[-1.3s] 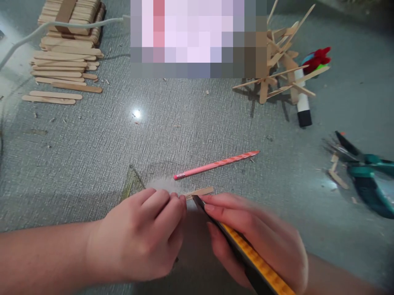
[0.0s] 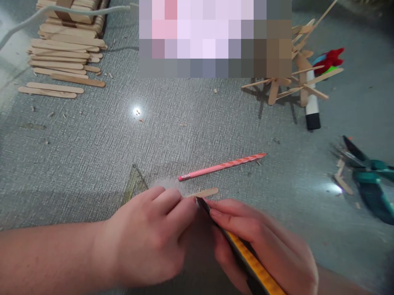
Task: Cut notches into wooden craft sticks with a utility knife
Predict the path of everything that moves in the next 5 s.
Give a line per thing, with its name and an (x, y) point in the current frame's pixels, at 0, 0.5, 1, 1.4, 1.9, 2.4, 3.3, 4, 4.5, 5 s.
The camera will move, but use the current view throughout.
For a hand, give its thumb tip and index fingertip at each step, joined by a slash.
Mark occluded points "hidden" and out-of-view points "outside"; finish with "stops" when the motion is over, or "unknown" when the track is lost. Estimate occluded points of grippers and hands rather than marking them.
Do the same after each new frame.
yellow and black utility knife: (243, 255) (236, 259) (243, 255) (240, 259) (246, 259) (245, 259) (239, 258) (246, 259) (243, 262) (250, 262)
left hand: (191, 220)/(183, 230) (191, 221)/(185, 236) (195, 220)/(185, 238) (196, 225)/(186, 233) (194, 220)/(186, 231) (197, 224)/(186, 233) (196, 222)/(186, 233) (196, 222)/(185, 232) (194, 228)/(188, 230) (195, 227)/(187, 232)
right hand: (220, 228)/(206, 220) (217, 230)/(202, 225) (220, 228)/(209, 223) (217, 231)/(206, 227) (218, 230)/(209, 222) (218, 230)/(208, 225) (217, 229)/(208, 226) (220, 229)/(211, 221) (216, 232)/(207, 231) (219, 231)/(211, 221)

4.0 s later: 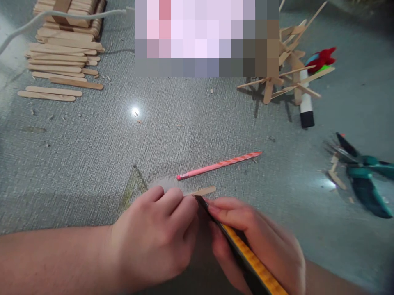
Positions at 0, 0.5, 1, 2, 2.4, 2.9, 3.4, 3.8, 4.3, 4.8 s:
yellow and black utility knife: (243, 254) (240, 257) (247, 257) (254, 256) (248, 254) (239, 257) (240, 258) (267, 254) (325, 262) (367, 234)
left hand: (195, 220)/(185, 230) (193, 225)/(187, 228) (194, 225)/(187, 230) (192, 228)/(195, 210) (193, 225)/(194, 211) (194, 224)/(189, 218) (195, 224)/(189, 222) (194, 217)/(188, 216) (189, 241)/(203, 207) (195, 247)/(217, 199)
right hand: (218, 226)/(209, 219) (214, 229)/(206, 228) (218, 228)/(209, 218) (220, 224)/(212, 214) (218, 223)/(207, 215) (214, 224)/(209, 231) (210, 227)/(204, 224) (228, 222)/(220, 216) (239, 210)/(240, 206) (274, 188)/(274, 183)

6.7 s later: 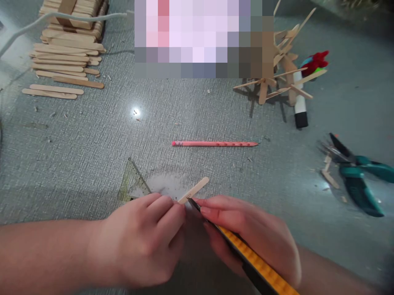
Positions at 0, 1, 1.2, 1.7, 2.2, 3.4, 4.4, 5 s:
yellow and black utility knife: (246, 256) (255, 244) (279, 248) (262, 274) (235, 264) (222, 263) stops
wooden craft stick: (192, 192) (193, 193) (203, 184) (174, 208) stops
left hand: (180, 230)/(171, 240) (185, 210)/(177, 218) (190, 200)/(200, 189) (172, 229)/(198, 191) (174, 228)/(202, 195) (176, 224)/(202, 197) stops
right hand: (209, 219)/(200, 217) (218, 214)/(206, 208) (237, 219)/(229, 213) (215, 233)/(201, 233) (198, 229)/(181, 228) (196, 233)/(189, 241) (197, 231)/(185, 231) (196, 237)/(194, 257)

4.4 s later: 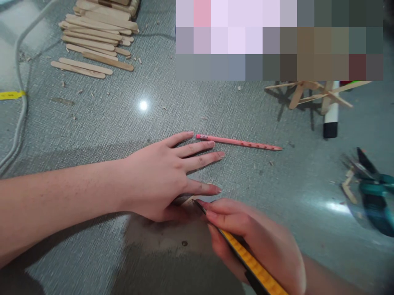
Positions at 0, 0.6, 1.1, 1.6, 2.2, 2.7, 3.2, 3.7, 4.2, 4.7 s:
yellow and black utility knife: (241, 254) (240, 256) (246, 254) (239, 256) (248, 256) (240, 257) (251, 257) (240, 257) (240, 255) (246, 254)
right hand: (213, 223)/(205, 222) (212, 229)/(210, 247) (214, 224)/(206, 223) (214, 227)/(209, 241) (217, 222)/(209, 221) (212, 227)/(208, 237) (218, 224)/(210, 225) (213, 226)/(207, 234) (212, 226)/(208, 234) (214, 224)/(204, 220)

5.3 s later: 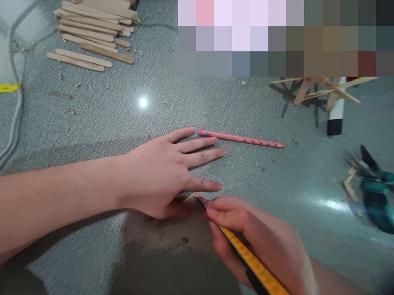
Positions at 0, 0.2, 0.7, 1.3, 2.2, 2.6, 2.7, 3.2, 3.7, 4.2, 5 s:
yellow and black utility knife: (243, 252) (243, 251) (248, 251) (243, 256) (279, 257) (285, 256) (281, 255) (269, 253) (267, 253) (256, 261) (269, 252)
wooden craft stick: (190, 197) (191, 197) (191, 197) (189, 198) (204, 189) (205, 198) (205, 198) (205, 199) stops
left hand: (194, 209)/(222, 188) (194, 210)/(222, 189) (193, 210)/(222, 189) (191, 211)/(221, 189) (199, 173)/(194, 180) (204, 189)/(191, 190) (205, 190)/(190, 191) (201, 189)/(187, 190) (203, 189)/(185, 190) (202, 190)/(182, 194) (199, 189)/(182, 195)
right hand: (214, 224)/(211, 236) (213, 223)/(207, 229) (216, 219)/(210, 218) (215, 223)/(213, 240) (235, 218)/(231, 212) (235, 214)/(231, 211) (233, 215)/(227, 213) (229, 218)/(221, 215) (229, 217)/(220, 216) (223, 225)/(213, 227) (231, 218)/(222, 217)

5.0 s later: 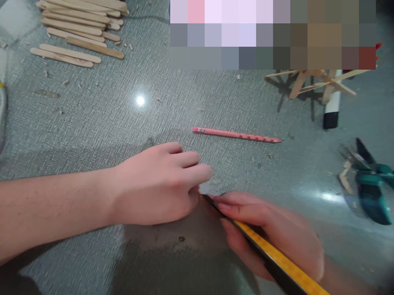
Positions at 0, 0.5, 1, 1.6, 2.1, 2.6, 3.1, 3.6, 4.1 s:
yellow and black utility knife: (263, 250) (263, 250) (257, 256) (262, 257) (275, 259) (278, 262) (261, 260) (259, 269) (256, 267)
wooden craft stick: (202, 199) (201, 199) (200, 199) (200, 198) (183, 217) (191, 203) (189, 206) stops
left hand: (194, 188)/(177, 194) (193, 188)/(182, 194) (192, 194)/(178, 198) (197, 187)/(180, 195) (200, 191)/(197, 196) (185, 219)/(213, 190) (185, 216)/(213, 190) (184, 211)/(211, 189) (186, 213)/(210, 189)
right hand: (227, 216)/(217, 216) (226, 215)/(216, 215) (223, 219)/(215, 223) (229, 224)/(223, 226) (235, 223)/(225, 223) (226, 219)/(216, 222) (221, 222)/(207, 224) (218, 226)/(211, 232) (216, 229)/(212, 239)

